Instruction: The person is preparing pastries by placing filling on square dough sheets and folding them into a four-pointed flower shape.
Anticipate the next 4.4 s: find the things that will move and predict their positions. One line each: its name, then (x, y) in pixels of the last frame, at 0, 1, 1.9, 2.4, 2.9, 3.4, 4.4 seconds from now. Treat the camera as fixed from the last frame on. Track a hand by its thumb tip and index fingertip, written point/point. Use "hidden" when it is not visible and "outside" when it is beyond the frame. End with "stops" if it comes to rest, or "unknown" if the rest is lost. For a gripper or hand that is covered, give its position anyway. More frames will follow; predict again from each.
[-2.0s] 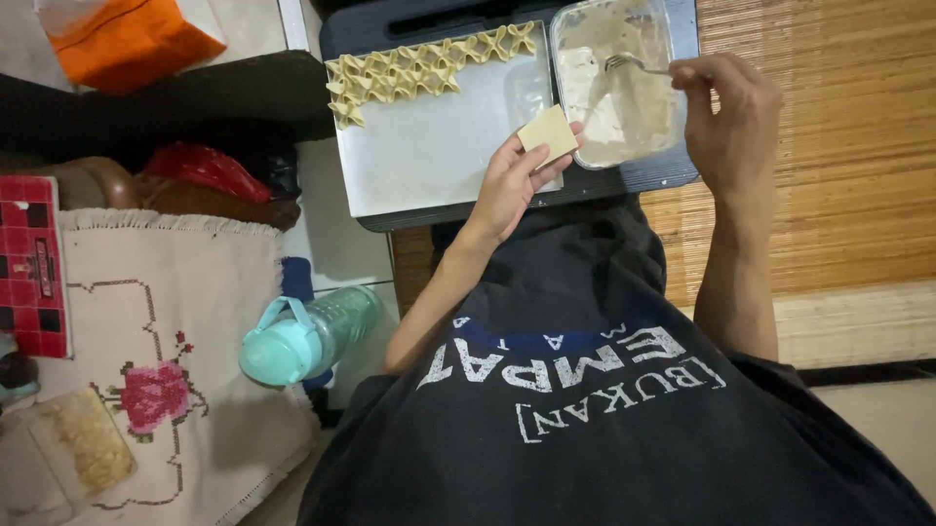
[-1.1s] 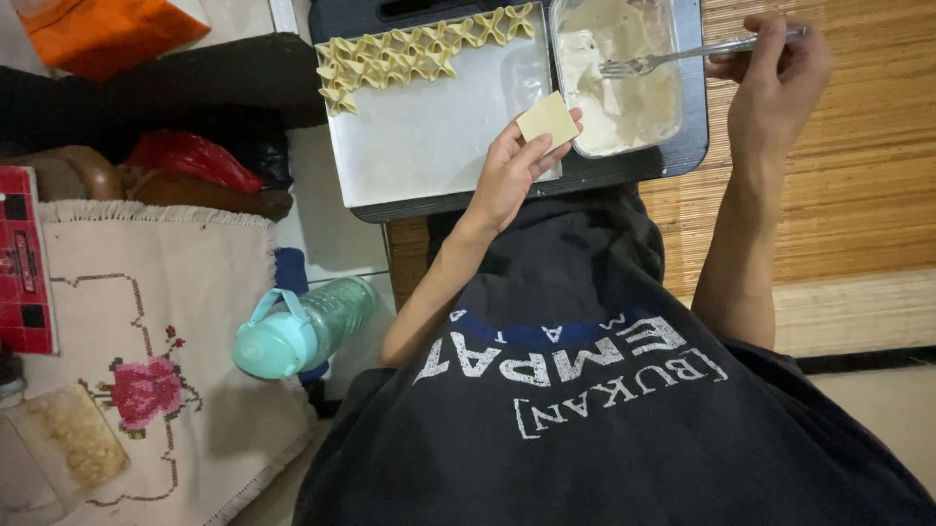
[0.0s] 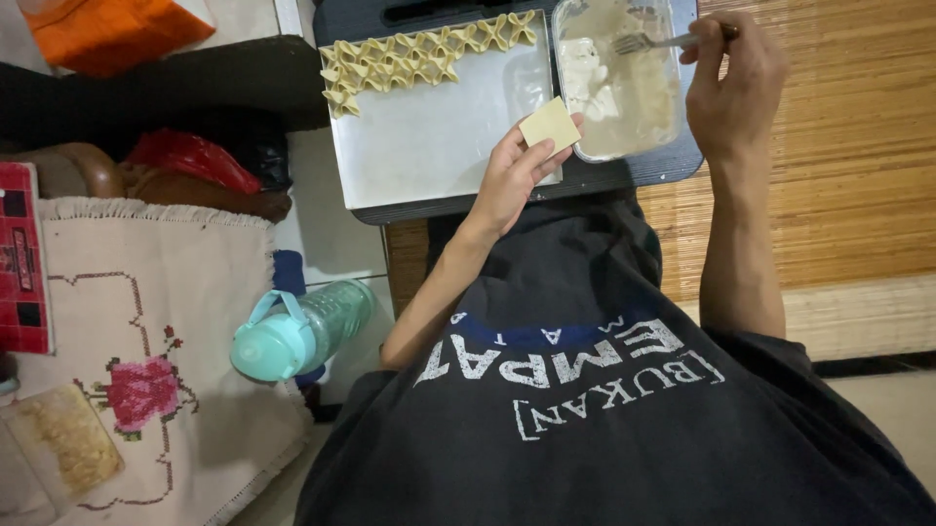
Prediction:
metal fork: (673, 41) (672, 55) (717, 17) (660, 29) (657, 30) (657, 44) (692, 54)
right hand: (711, 22)/(695, 32) (745, 17)/(719, 26) outside/(793, 33) (703, 18)/(686, 35) (694, 23)/(677, 38) (684, 28)/(673, 45) (772, 6)/(738, 31)

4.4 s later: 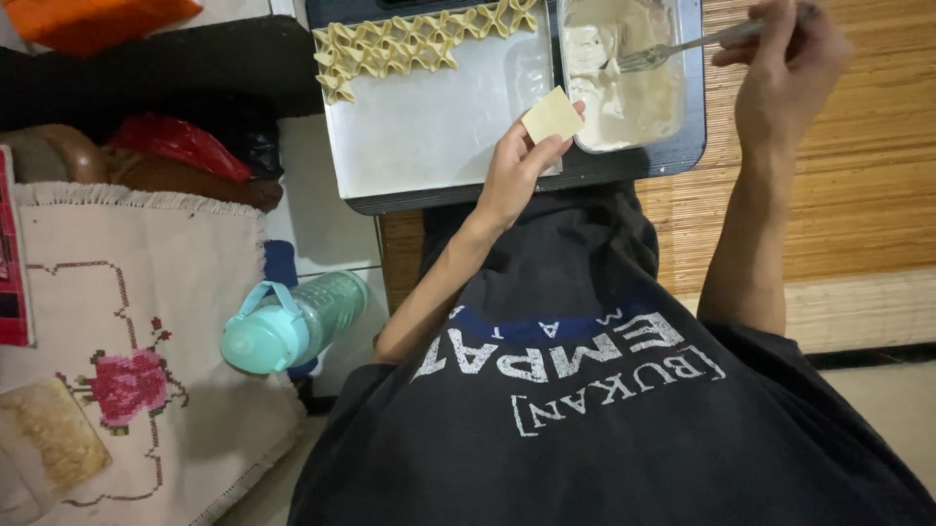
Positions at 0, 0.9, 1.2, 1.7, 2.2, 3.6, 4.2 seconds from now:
metal fork: (699, 41) (694, 39) (661, 51) (658, 48) (657, 71) (767, 15) (656, 74)
square yellow dough sheet: (553, 118) (549, 95) (534, 86) (527, 65) (537, 102) (495, 76) (495, 91)
left hand: (559, 134)/(566, 101) (521, 110)/(547, 86) (503, 103)/(532, 73) (492, 100)/(517, 66) (513, 102)/(536, 65) (471, 90)/(483, 39) (496, 132)/(475, 55)
right hand: outside/(747, 18) outside/(774, 24) (764, 16)/(723, 30) (772, 33)/(734, 31) (755, 37)/(735, 49) (848, 11)/(835, 13) (709, 93)/(705, 89)

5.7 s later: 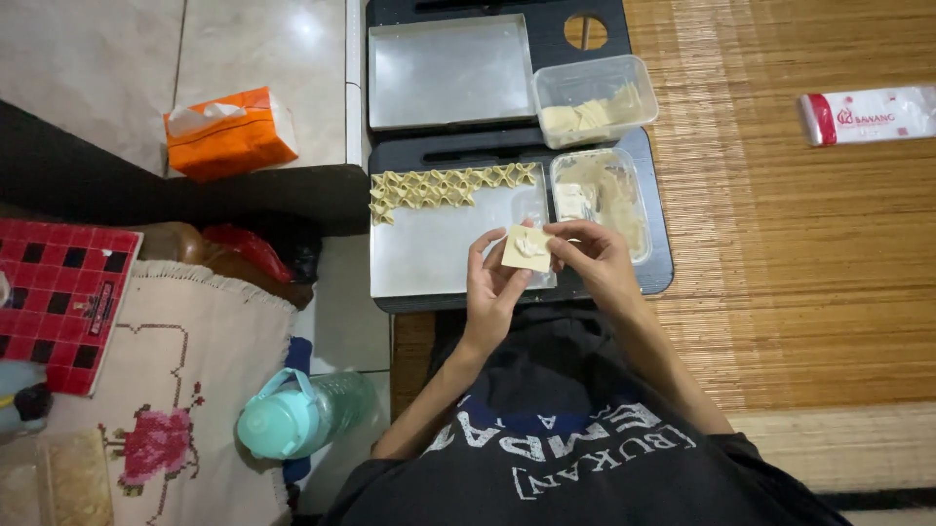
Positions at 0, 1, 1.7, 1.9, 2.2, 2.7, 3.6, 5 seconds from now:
left hand: (534, 271)/(505, 231) (524, 264)/(511, 243) (523, 262)/(523, 247) (526, 261)/(523, 246) (525, 258)/(523, 243) (533, 260)/(518, 232) (532, 262)/(512, 228) (532, 254)/(528, 236)
right hand: (549, 240)/(548, 227) (534, 260)/(529, 242) (533, 261)/(532, 246) (535, 259)/(534, 244) (534, 258)/(533, 247) (537, 254)/(533, 249) (539, 251)/(539, 249) (533, 249)/(537, 240)

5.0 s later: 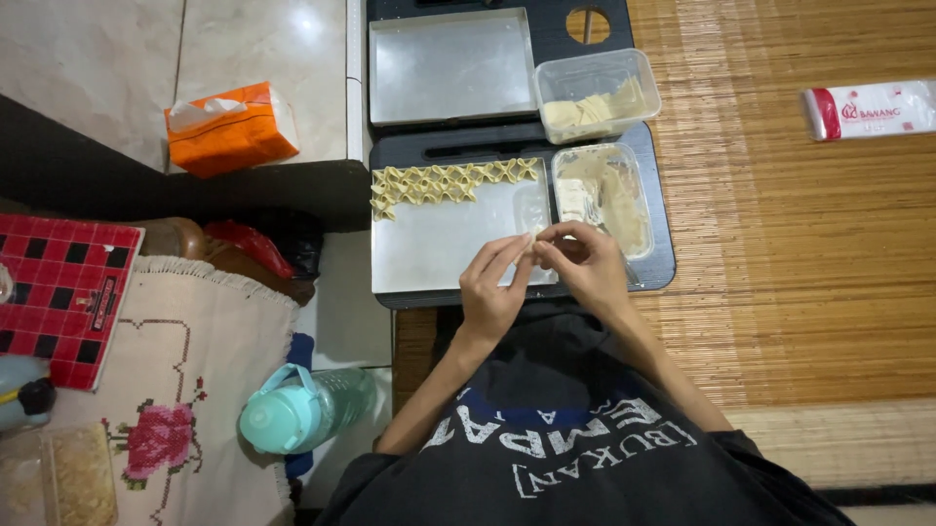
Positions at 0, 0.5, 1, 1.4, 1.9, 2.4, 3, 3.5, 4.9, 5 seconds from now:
square yellow dough sheet: (532, 243) (535, 240) (534, 237) (532, 239) (532, 240) (533, 242) (521, 239) (522, 226) (518, 181) (525, 182)
left hand: (534, 250)/(531, 231) (536, 254)/(532, 231) (530, 250)/(529, 227) (522, 246)/(520, 226) (512, 244)/(510, 221) (543, 271)/(519, 217) (526, 246)/(511, 226) (527, 232)/(521, 213) (526, 187)/(521, 168) (530, 188)/(525, 169)
right hand: (535, 244)/(539, 236) (533, 248)/(536, 227) (526, 245)/(531, 228) (540, 236)/(540, 226) (545, 233)/(546, 227) (549, 235)/(547, 230) (538, 251)/(541, 213) (534, 236)/(536, 212) (621, 325)/(640, 257) unknown

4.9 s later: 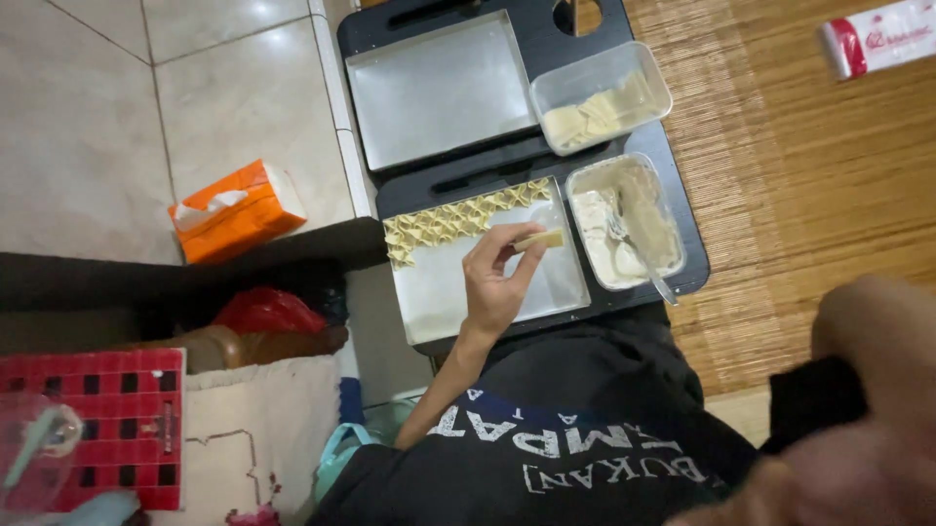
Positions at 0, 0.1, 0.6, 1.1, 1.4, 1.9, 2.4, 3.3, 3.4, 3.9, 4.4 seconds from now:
square yellow dough sheet: (538, 240) (546, 240) (585, 222) (587, 227) (577, 251) (562, 265) (558, 270) (558, 270) (559, 270) (562, 264) (572, 269)
left hand: (548, 244)/(539, 227) (552, 244)/(544, 227) (589, 227)/(581, 206) (595, 233)/(584, 218) (580, 258)/(569, 243) (570, 266)/(549, 253) (567, 271)/(552, 259) (561, 275)/(542, 260) (562, 273)/(542, 259) (568, 273)/(539, 253) (576, 275)/(544, 254)

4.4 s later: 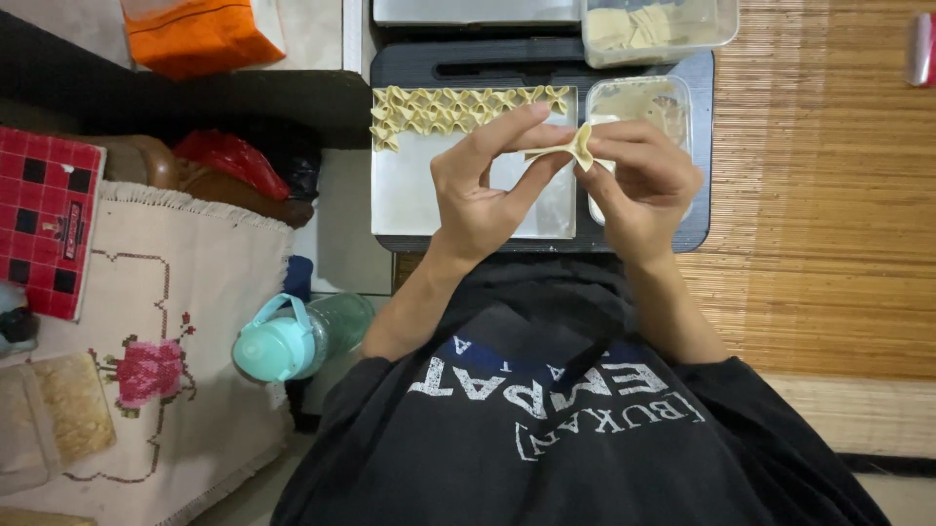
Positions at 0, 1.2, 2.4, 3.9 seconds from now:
square yellow dough sheet: (572, 148) (560, 165) (555, 153) (561, 157)
left hand: (575, 152)/(547, 100) (560, 172)/(561, 143) (552, 162)/(545, 151) (537, 156)/(552, 148)

